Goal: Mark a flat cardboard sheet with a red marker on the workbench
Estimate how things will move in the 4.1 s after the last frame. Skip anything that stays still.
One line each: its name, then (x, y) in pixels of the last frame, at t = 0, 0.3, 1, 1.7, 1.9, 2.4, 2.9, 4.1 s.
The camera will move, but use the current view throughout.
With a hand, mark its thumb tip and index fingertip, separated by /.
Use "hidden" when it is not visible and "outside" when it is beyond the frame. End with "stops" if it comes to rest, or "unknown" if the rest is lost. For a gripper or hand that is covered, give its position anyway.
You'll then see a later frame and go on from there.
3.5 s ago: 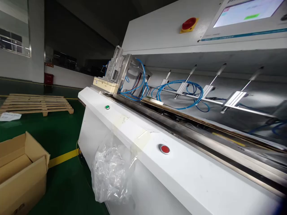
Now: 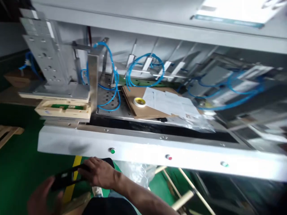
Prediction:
black plastic panel: (81, 173) (121, 166) (146, 141) (143, 141) stops
left hand: (67, 189)/(63, 172) (107, 172)/(110, 158) (134, 143)/(137, 135) (125, 149)/(127, 148) (125, 145)/(127, 145) (123, 139)/(124, 137) (123, 138)/(124, 135) (136, 145)/(139, 139)
right hand: (81, 179)/(77, 169) (114, 176)/(111, 165) (143, 157)/(140, 153) (149, 154)/(146, 154) (151, 154)/(149, 149) (157, 144)/(150, 137) (140, 138)/(136, 132) (140, 145)/(137, 139)

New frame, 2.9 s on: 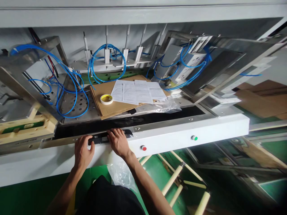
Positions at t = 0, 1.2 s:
left hand: (91, 141)/(92, 137) (104, 144)/(106, 137)
right hand: (109, 135)/(106, 130) (110, 142)/(107, 137)

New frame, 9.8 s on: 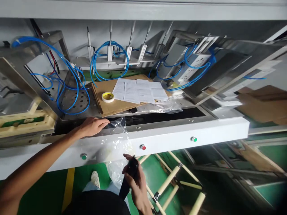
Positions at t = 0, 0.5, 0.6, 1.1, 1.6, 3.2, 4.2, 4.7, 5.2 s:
black plastic panel: (129, 176) (126, 159) (126, 158) (132, 161) (132, 145) (12, 114) (17, 120) stops
left hand: (105, 122)/(108, 123) (104, 133)/(103, 125) (103, 140)/(103, 129) (104, 141)/(104, 125) (117, 169)/(113, 144) (25, 160)/(23, 153) (84, 173)/(85, 163) (90, 176)/(88, 165) (88, 167)/(82, 162)
right hand: (125, 171)/(125, 156) (121, 157)/(122, 144) (121, 156)/(122, 144) (133, 149)/(129, 144) (139, 142)/(129, 134) (32, 117)/(36, 108) (123, 160)/(123, 157) (189, 145)/(194, 143) (179, 143)/(184, 139)

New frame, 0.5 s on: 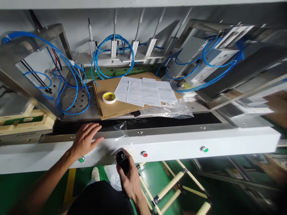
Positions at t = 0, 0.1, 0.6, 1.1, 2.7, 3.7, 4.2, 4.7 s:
black plastic panel: (123, 167) (124, 166) (129, 172) (129, 157) (13, 113) (16, 119) stops
left hand: (102, 137)/(102, 127) (101, 143)/(103, 131) (103, 144)/(104, 127) (112, 179)/(111, 150) (25, 158)/(23, 150) (81, 175)/(82, 165) (87, 177)/(85, 168) (84, 170)/(79, 164)
right hand: (118, 163)/(121, 149) (119, 162)/(121, 149) (132, 156)/(128, 150) (138, 154)/(127, 142) (33, 116)/(37, 107) (120, 166)/(121, 163) (199, 155)/(205, 153) (186, 152)/(193, 148)

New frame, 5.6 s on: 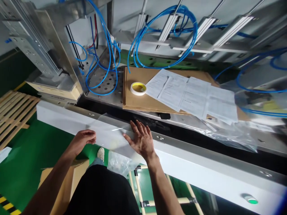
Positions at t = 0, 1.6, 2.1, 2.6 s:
left hand: (97, 134)/(95, 134) (100, 132)/(101, 125) (87, 136)/(85, 130) (77, 188)/(79, 186)
right hand: (124, 134)/(131, 121) (134, 141)/(143, 127) (134, 141)/(145, 124) unknown

